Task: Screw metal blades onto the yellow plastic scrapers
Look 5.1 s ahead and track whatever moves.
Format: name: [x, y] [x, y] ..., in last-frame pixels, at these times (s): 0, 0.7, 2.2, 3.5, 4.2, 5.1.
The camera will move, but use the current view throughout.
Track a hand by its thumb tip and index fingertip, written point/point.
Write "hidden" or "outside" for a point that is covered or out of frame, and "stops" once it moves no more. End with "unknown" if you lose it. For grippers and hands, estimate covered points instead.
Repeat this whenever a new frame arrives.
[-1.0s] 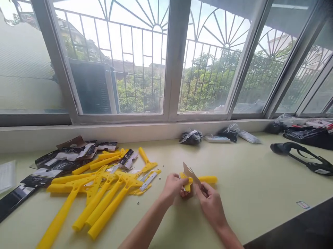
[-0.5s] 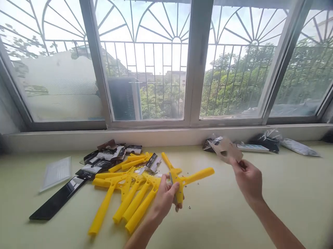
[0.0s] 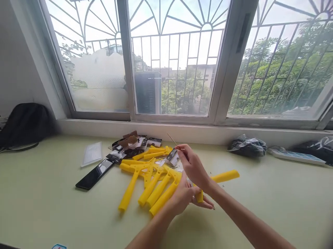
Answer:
yellow plastic scraper: [211, 182] [195, 169] stops
small screwdriver: [178, 147] [220, 184] [218, 186] [216, 182] [217, 184] [218, 181]
left hand: [205, 189]/[196, 171] [199, 180]/[188, 165] [200, 183]/[192, 167] [198, 183]/[195, 168] [197, 183]/[195, 169] [194, 184]/[197, 169]
right hand: [178, 151]/[175, 150] [216, 184]/[212, 185] [216, 185]/[210, 187] [216, 184]/[214, 186] [216, 184]/[217, 190] [217, 183]/[214, 184]

